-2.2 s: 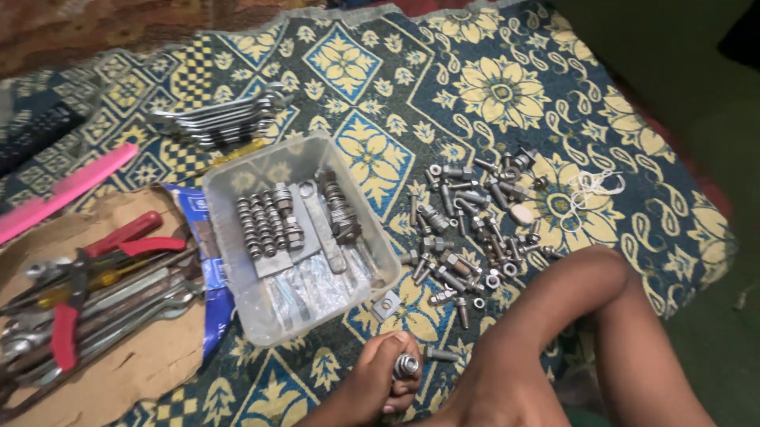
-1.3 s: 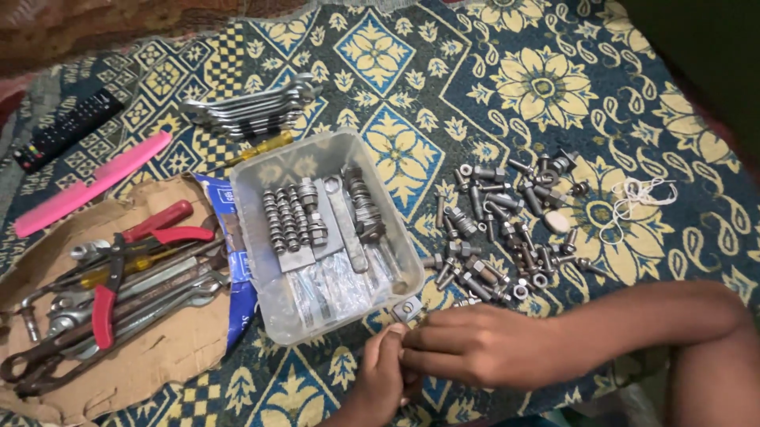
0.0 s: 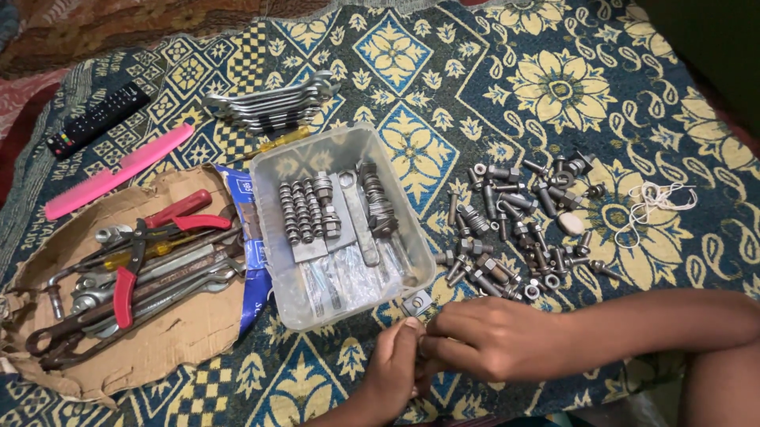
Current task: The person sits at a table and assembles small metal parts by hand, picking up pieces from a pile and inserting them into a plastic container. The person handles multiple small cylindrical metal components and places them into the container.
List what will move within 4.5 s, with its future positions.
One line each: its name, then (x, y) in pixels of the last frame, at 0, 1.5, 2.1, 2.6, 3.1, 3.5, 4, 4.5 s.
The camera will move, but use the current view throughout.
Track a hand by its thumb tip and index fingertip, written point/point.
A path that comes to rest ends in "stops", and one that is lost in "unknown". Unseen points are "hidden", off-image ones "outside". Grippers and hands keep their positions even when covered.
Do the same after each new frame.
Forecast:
metal bolt with stacked washers and nut: (420, 359) (420, 355) (419, 355) (419, 352) (412, 347) (412, 331) (432, 320) (438, 322)
left hand: (410, 322)/(425, 345) (410, 323)/(425, 346) (410, 322)/(424, 348) (406, 318)/(424, 342) (400, 307)/(427, 320) (386, 301)/(436, 322) (444, 344)/(444, 290) (434, 336)/(439, 307)
right hand: (444, 372)/(433, 342) (448, 372)/(431, 345) (455, 373)/(437, 358) (446, 370)/(429, 343) (439, 362)/(424, 341) (439, 348)/(434, 329) (464, 330)/(448, 309) (466, 328)/(455, 308)

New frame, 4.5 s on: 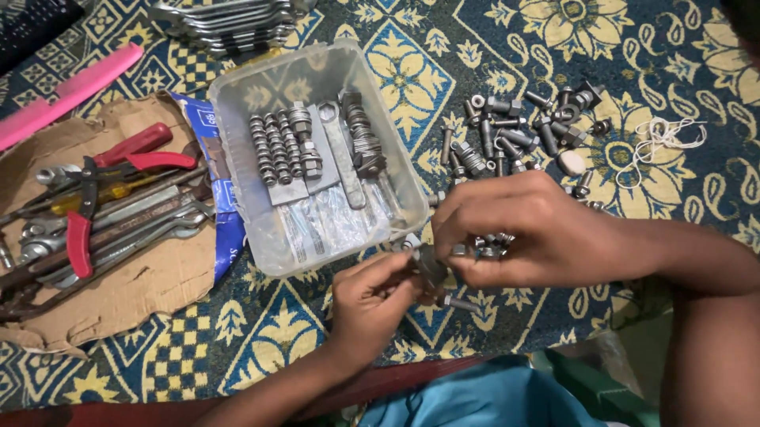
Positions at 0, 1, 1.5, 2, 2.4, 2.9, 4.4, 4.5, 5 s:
metal bolt with stacked washers and nut: (429, 266) (421, 265) (418, 254) (417, 262) (416, 266) (417, 268) (423, 275) (424, 272) (422, 265)
left hand: (423, 280)/(429, 250) (420, 281)/(425, 269) (420, 275)/(429, 260) (420, 277)/(430, 268) (420, 279)/(431, 270) (423, 279)/(430, 273) (424, 289)/(424, 269) (425, 287)/(423, 268) (417, 281)/(428, 261)
right hand: (461, 272)/(450, 251) (445, 266)/(429, 248) (448, 255)/(414, 228) (460, 275)/(423, 249) (465, 277)/(417, 255) (453, 278)/(422, 247) (436, 292)/(472, 266) (430, 291)/(474, 262) (449, 280)/(451, 246)

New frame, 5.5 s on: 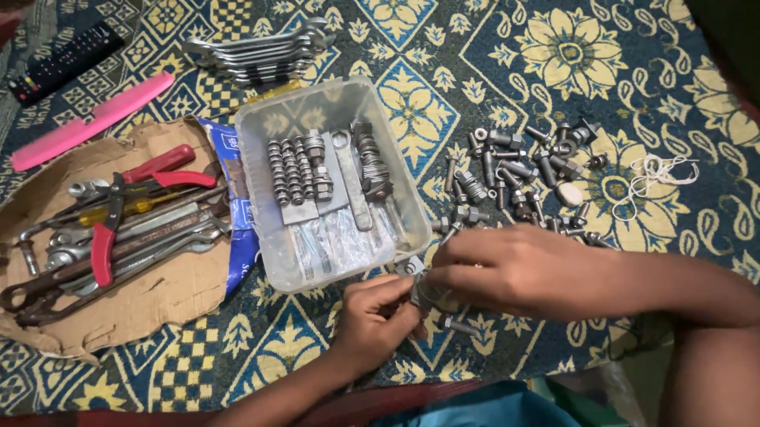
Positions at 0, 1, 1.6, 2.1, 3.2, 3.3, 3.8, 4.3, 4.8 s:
left hand: (415, 307)/(430, 289) (411, 316)/(421, 292) (408, 308)/(413, 279) (402, 301)/(415, 284) (407, 312)/(413, 287) (407, 312)/(413, 287) (417, 306)/(423, 294) (424, 309)/(421, 305) (420, 302)/(429, 306)
right hand: (466, 304)/(439, 274) (451, 322)/(474, 296) (433, 297)/(466, 302) (466, 302)/(426, 271) (448, 312)/(456, 287) (444, 309)/(459, 287) (450, 289)/(466, 276) (444, 274)/(465, 280) (460, 297)/(434, 260)

